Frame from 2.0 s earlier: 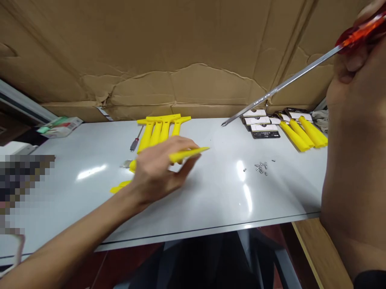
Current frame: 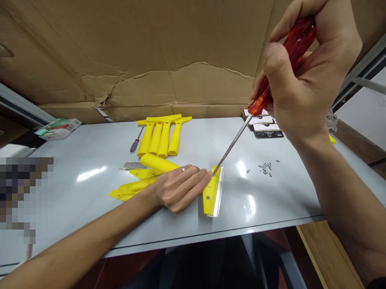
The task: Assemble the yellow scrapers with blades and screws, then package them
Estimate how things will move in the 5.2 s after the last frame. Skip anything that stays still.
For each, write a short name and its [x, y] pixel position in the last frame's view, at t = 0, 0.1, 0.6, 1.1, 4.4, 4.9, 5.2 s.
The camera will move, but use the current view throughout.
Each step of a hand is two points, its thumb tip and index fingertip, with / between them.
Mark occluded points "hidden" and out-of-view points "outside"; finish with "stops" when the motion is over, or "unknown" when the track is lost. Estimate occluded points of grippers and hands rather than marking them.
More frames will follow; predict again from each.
red-handled screwdriver: [252, 113] [252, 113] [253, 113] [253, 114] hidden hidden [252, 138]
left hand: [201, 184]/[214, 180] [201, 182]/[214, 178] [201, 184]/[210, 180] [202, 182]/[205, 179] [213, 179]/[207, 183] [213, 186]/[208, 187] [212, 185]/[209, 186]

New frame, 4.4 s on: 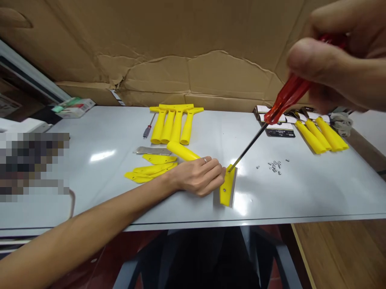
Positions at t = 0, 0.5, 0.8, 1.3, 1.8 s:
red-handled screwdriver: hidden hidden [274, 134] [272, 129] [253, 99]

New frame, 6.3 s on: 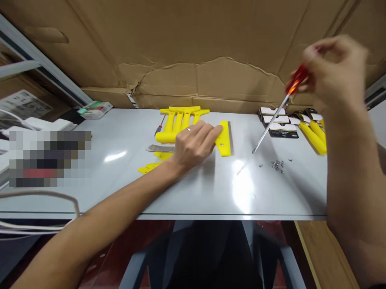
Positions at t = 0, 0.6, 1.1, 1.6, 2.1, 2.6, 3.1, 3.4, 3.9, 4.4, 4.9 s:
red-handled screwdriver: [286, 98] [247, 159] stops
yellow scraper with fitted blade: [193, 138] [194, 139] [161, 101] [187, 109] [176, 103] [184, 108] [219, 118] [241, 131] [251, 138] [295, 115] [325, 134]
black and white packaging card: [283, 131] [283, 131] [272, 130] [258, 130] [239, 129] [227, 129] [242, 126] [244, 134] [236, 129] [273, 102] [308, 117]
left hand: [212, 134]/[225, 131] [213, 134]/[223, 130] [190, 93]/[188, 95] [188, 93]/[187, 104] [186, 92]/[186, 103] [192, 99]/[193, 108] [216, 121]/[215, 115] [229, 135]/[224, 128] [229, 135]/[221, 118] [220, 128]/[216, 123] [216, 134]/[216, 131]
right hand: [296, 50]/[297, 56] [249, 131]/[252, 126] unknown

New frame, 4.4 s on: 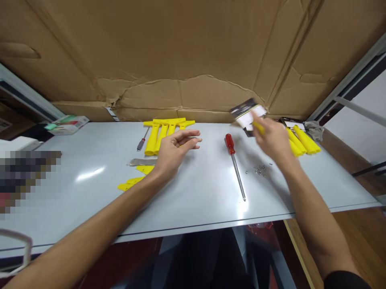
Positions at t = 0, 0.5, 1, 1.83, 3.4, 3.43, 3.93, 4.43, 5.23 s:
yellow scraper with fitted blade: [260, 128] [294, 140] [279, 141] stops
black and white packaging card: [249, 114] [281, 125] [280, 129] [272, 124] stops
yellow scraper handle: [182, 128] [182, 128] [182, 128] [179, 139] [209, 150] [209, 150] [209, 150] [209, 152] [224, 119]
steel scraper blade: hidden hidden hidden hidden hidden hidden hidden [152, 150] [188, 138]
left hand: [202, 139]/[199, 134] [199, 144]/[200, 141] [171, 138]/[170, 132] [180, 145]/[185, 135] unknown
right hand: [255, 129]/[252, 116] [277, 128]/[278, 127] [268, 125]/[267, 120] [243, 136]/[240, 136] [229, 149]/[227, 150] [229, 149]/[227, 150] [227, 149]/[221, 146] [218, 170]/[208, 169] [240, 133]/[245, 128]

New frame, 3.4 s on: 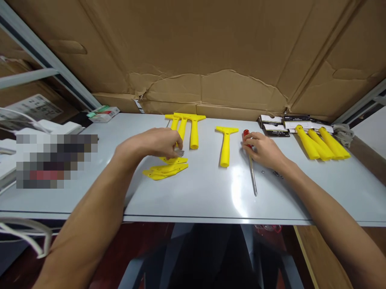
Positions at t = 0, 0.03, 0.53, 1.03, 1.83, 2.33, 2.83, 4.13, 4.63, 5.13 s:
yellow scraper handle: [226, 145] [226, 145] [226, 145] [225, 148] [243, 115] [246, 124] [238, 131] [240, 136] [240, 137] [239, 139]
steel scraper blade: hidden hidden hidden [175, 141] [209, 132] [205, 123] [202, 130] [205, 131] stops
right hand: [246, 146]/[243, 147] [246, 146]/[243, 147] [244, 146]/[238, 142] [234, 165]/[224, 164] [262, 129]/[266, 125] [261, 143]/[262, 129] [257, 146]/[252, 133] [262, 131]/[250, 135] [261, 134]/[246, 136] [258, 140]/[246, 141]

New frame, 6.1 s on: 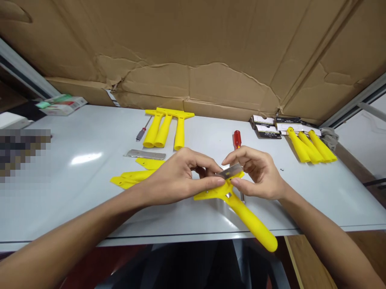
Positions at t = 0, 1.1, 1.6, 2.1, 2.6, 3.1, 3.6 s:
yellow scraper handle: [240, 209] [238, 188] [238, 188] [235, 200] [204, 171] [188, 164] [188, 168]
steel scraper blade: [224, 174] [211, 142] [220, 151] [223, 157] [231, 140] [223, 158] [223, 167]
left hand: [227, 180]/[223, 189] [213, 145]/[207, 139] [219, 154]/[213, 153] [223, 158]/[223, 159] [224, 154]/[223, 147] [223, 159]/[204, 168] [226, 166]/[197, 175]
right hand: [230, 185]/[222, 164] [233, 155]/[231, 147] [232, 159]/[229, 143] [227, 162]/[225, 149] [235, 151]/[244, 149] [217, 172]/[220, 168] [262, 128]/[261, 133]

